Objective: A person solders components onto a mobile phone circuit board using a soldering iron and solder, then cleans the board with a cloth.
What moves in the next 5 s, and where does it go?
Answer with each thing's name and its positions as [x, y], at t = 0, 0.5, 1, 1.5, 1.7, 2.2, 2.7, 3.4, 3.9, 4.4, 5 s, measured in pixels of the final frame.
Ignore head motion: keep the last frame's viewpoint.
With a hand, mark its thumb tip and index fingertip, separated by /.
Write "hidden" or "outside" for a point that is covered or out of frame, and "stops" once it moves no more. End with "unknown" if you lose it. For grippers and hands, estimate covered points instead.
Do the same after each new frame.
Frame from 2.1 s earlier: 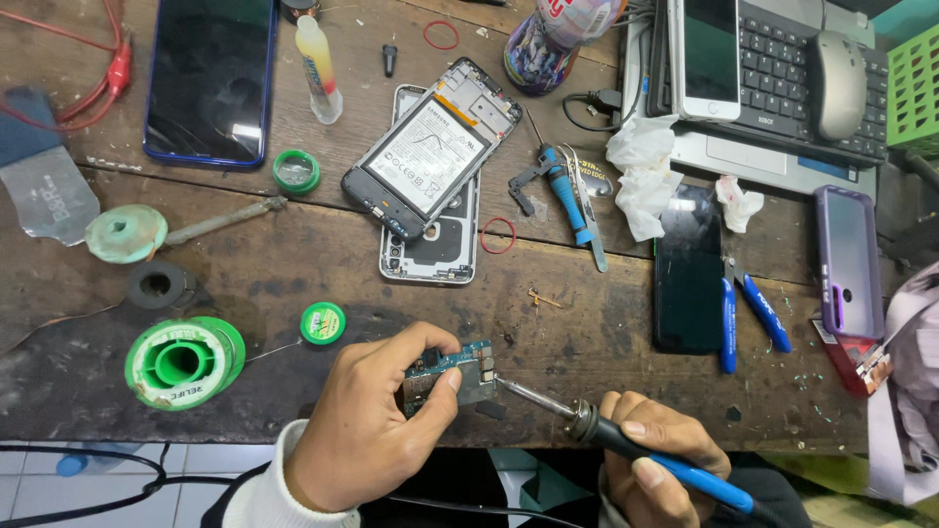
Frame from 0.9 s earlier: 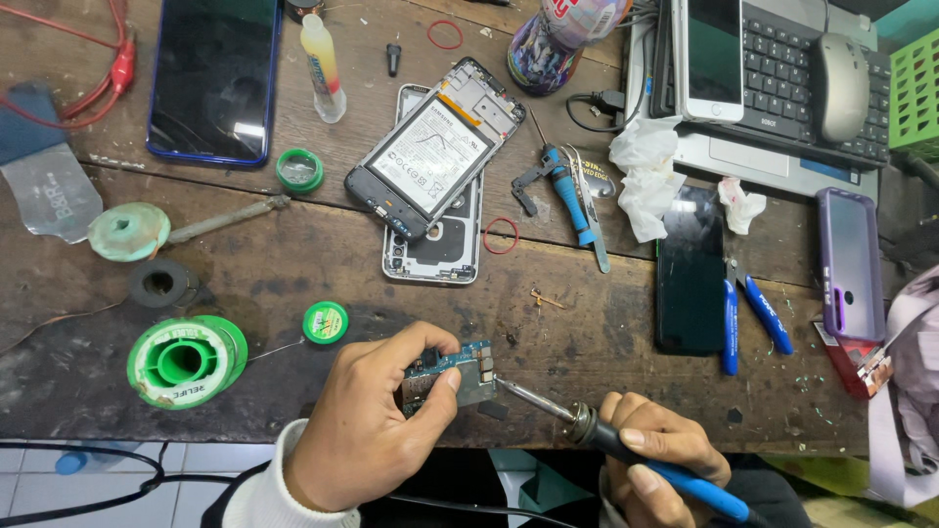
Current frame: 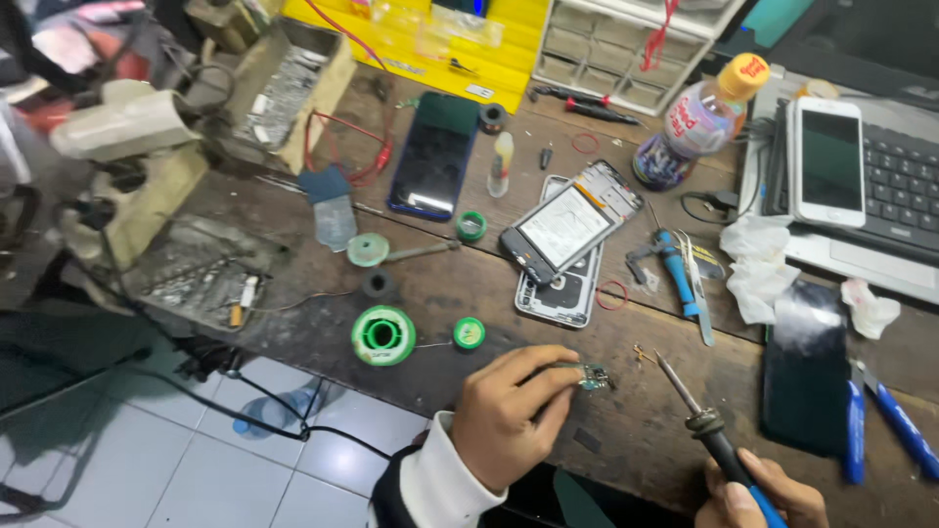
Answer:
small phone circuit board: [584, 377] [599, 382] [607, 397] [577, 386] stops
blue-handled soldering iron: [726, 458] [732, 459] [739, 461] [539, 358] [522, 354] [518, 343] [513, 340] [529, 346] [527, 341] [538, 350] [643, 469]
black smartphone with cracked screen: [805, 370] [805, 370] [805, 370] [805, 360] [783, 351] [846, 339] outside [822, 393] [795, 398] [801, 381] [803, 408]
left hand: [572, 391]/[582, 386] [595, 417]/[598, 403] [603, 440]/[609, 410] [547, 413]/[547, 417] [533, 399]/[534, 401] [522, 389]/[525, 394] [518, 384]/[521, 398] [537, 391]/[531, 406] [535, 393]/[533, 402] [549, 397]/[540, 410] [604, 527]/[580, 467]

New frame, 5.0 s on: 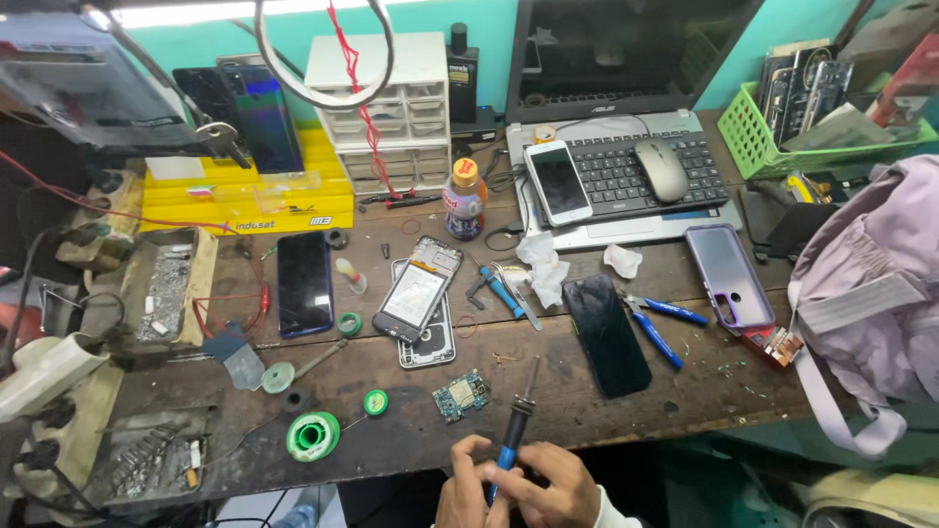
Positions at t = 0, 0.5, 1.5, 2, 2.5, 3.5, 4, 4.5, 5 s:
blue-handled soldering iron: [515, 431] [552, 397] [555, 419] [551, 420] stops
left hand: [514, 483]/[489, 450] [477, 440]/[455, 421] [462, 424]/[454, 397] [459, 423]/[454, 403] stops
right hand: [514, 486]/[491, 478] [535, 449]/[550, 437] [580, 441]/[564, 425] [572, 443]/[559, 430] [567, 447]/[555, 435] stops

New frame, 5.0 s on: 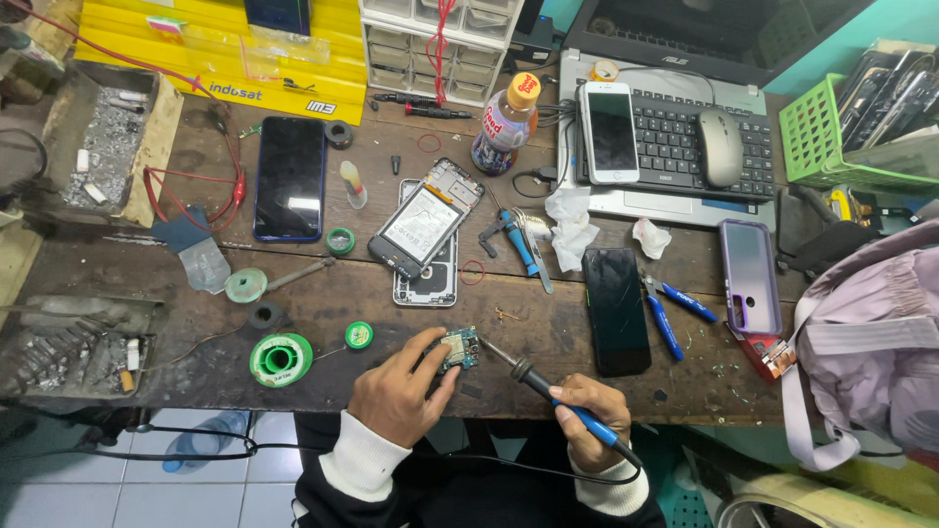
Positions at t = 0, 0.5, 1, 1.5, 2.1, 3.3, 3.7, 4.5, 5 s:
small phone circuit board: [459, 349] [459, 349] [459, 350] [459, 350] [459, 350] [452, 349] [448, 349] [451, 356] [438, 357]
blue-handled soldering iron: [546, 390] [545, 392] [545, 389] [545, 389] [545, 390] [553, 389] [555, 385] [571, 385] [525, 413]
right hand: [560, 418]/[552, 404] [561, 420]/[551, 407] [560, 419]/[551, 404] [560, 418]/[552, 405] [561, 419]/[552, 405] [569, 415]/[561, 402] [573, 412]/[568, 398] [583, 408]/[581, 391] [533, 432]/[538, 420]

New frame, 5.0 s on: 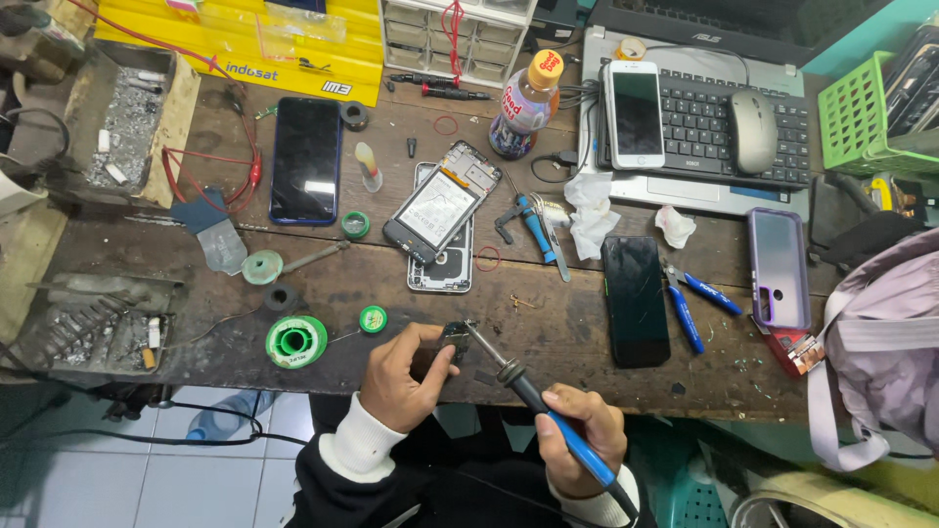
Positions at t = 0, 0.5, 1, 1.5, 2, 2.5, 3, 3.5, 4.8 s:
blue-handled soldering iron: [536, 402] [534, 399] [538, 400] [596, 364] [582, 352] [585, 364] stops
left hand: [452, 357]/[446, 352] [453, 359]/[449, 353] [454, 359]/[456, 352] [443, 357]/[445, 351] [457, 367]/[457, 351] [451, 366]/[440, 336] [453, 375]/[443, 315] [456, 369]/[445, 320] [525, 314]/[526, 312]
right hand: [543, 421]/[549, 409] [539, 417]/[540, 406] [544, 419]/[549, 407] [599, 386]/[603, 372] [585, 372]/[584, 359] [585, 384]/[598, 365] [570, 387]/[590, 372] [569, 387]/[586, 374] [563, 390]/[575, 371]

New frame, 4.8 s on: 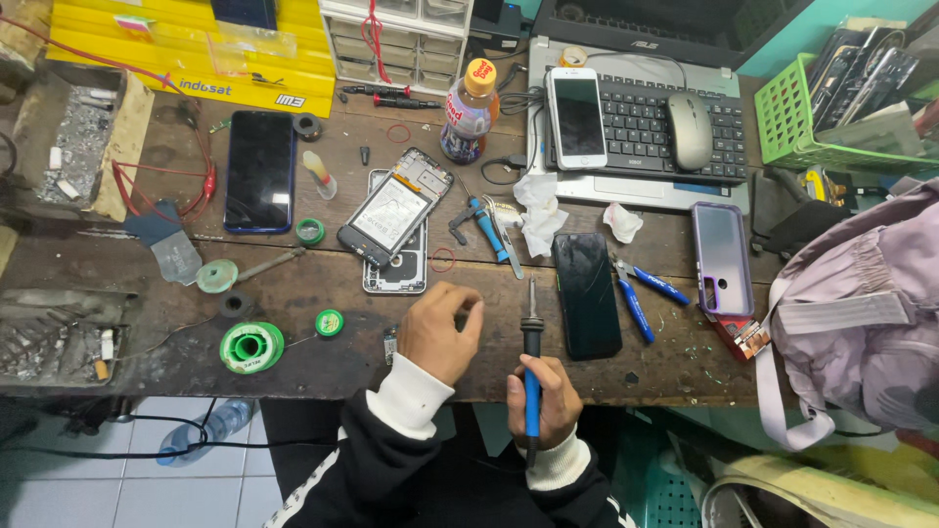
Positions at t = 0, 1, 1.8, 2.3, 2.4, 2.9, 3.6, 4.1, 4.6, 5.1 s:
small phone circuit board: [390, 346] hidden [414, 342] stops
blue-handled soldering iron: [531, 359] [542, 355] [530, 359] [514, 383] [507, 385] stops
left hand: [478, 313]/[479, 310] [472, 349]/[454, 314] [417, 367]/[407, 337] [406, 364]/[418, 350] [406, 364]/[418, 352] [402, 364]/[417, 352] [405, 361]/[418, 351] [407, 358]/[417, 347] stops
right hand: [515, 384]/[525, 365] [523, 382]/[531, 365] [517, 389]/[521, 376] [528, 404]/[523, 381] [519, 408]/[513, 389] [515, 404]/[509, 389] stops

